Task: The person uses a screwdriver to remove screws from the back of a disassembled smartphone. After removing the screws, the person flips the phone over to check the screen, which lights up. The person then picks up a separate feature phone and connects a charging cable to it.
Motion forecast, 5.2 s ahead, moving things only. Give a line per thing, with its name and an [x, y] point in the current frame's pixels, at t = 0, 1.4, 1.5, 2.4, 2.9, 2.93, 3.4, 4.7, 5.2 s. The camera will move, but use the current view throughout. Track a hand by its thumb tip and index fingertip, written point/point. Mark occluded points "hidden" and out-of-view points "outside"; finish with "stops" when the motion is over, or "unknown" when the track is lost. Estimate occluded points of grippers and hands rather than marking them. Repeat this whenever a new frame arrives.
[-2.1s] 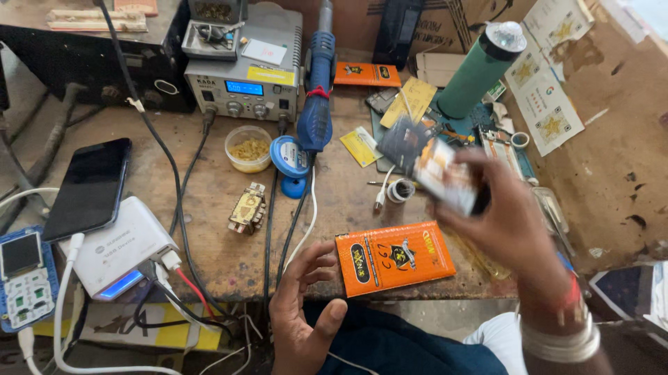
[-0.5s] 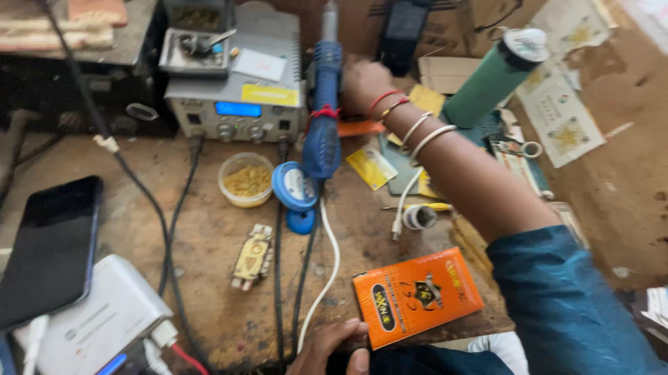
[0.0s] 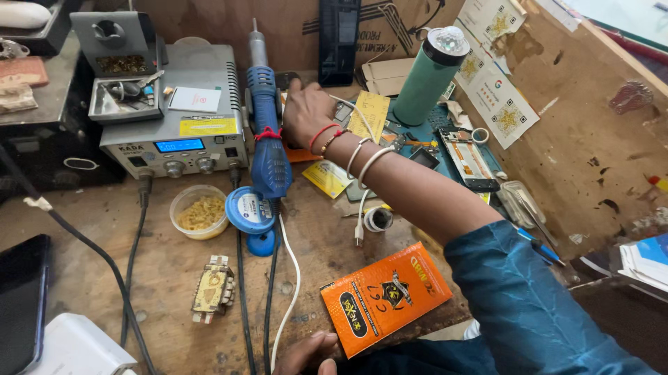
light blue feature phone: [404, 175] [404, 175] [404, 175] [395, 172] [564, 166] [547, 206] [393, 363] [316, 340] [308, 339]
flat orange screen box: [301, 152] [307, 140] [307, 140] [307, 140] [307, 140] [307, 140] hidden hidden hidden
left hand: [334, 341]/[319, 318] [308, 361]/[297, 339] [308, 356]/[297, 334] [319, 342]/[311, 320] [324, 347]/[319, 325] [333, 349]/[326, 324] [382, 370]/[378, 336] [337, 357]/[283, 307] [323, 355]/[253, 304]
right hand: [282, 106]/[296, 78] [473, 229]/[475, 218] [442, 200]/[429, 187] [413, 183]/[380, 171] [524, 219]/[554, 198] [502, 248]/[531, 222] outside/[395, 332] outside/[405, 374] outside/[377, 374]

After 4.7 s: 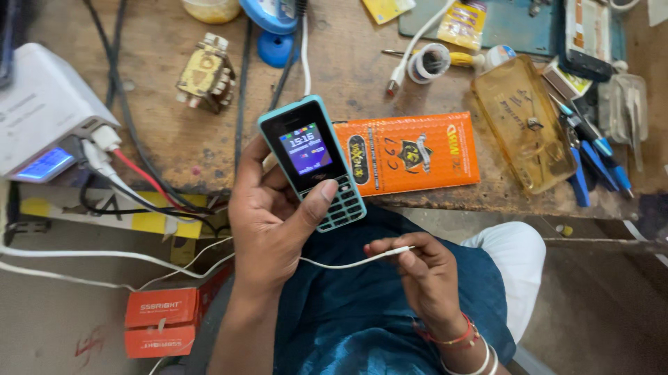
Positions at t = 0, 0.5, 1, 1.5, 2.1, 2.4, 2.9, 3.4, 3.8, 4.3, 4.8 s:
light blue feature phone: [312, 165] [303, 158] [211, 158] [232, 171] [122, 177] outside [6, 224] [145, 220] [284, 254] [54, 264] outside
thin white charging cable: [353, 265] [327, 290] [316, 273] [323, 287] [335, 271] [313, 272] [253, 277] stops
left hand: [329, 188]/[286, 125] [314, 177]/[253, 108] [245, 169]/[183, 113] [277, 176]/[211, 114] [175, 181]/[82, 130] [29, 232]/outside [81, 215]/[15, 190] [217, 256]/[176, 190] [303, 293]/[314, 227] [176, 287]/[104, 214] [21, 331]/outside
right hand: [405, 254]/[395, 242] [375, 258]/[368, 232] [372, 258]/[373, 241] [399, 251]/[390, 228] [393, 247]/[393, 226] [382, 241]/[385, 222] [254, 221]/[245, 216] [311, 233]/[305, 224] [329, 249]/[326, 231] [322, 234]/[313, 230] [282, 175]/[286, 161]

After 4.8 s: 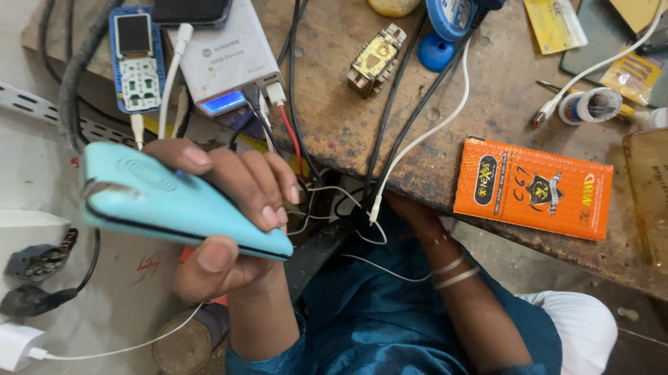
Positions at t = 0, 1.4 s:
light blue feature phone: [177, 203] [196, 266]
left hand: [214, 244]/[194, 165] [250, 276]/[216, 238]
right hand: [369, 173]/[374, 160] [332, 291]/[333, 255]

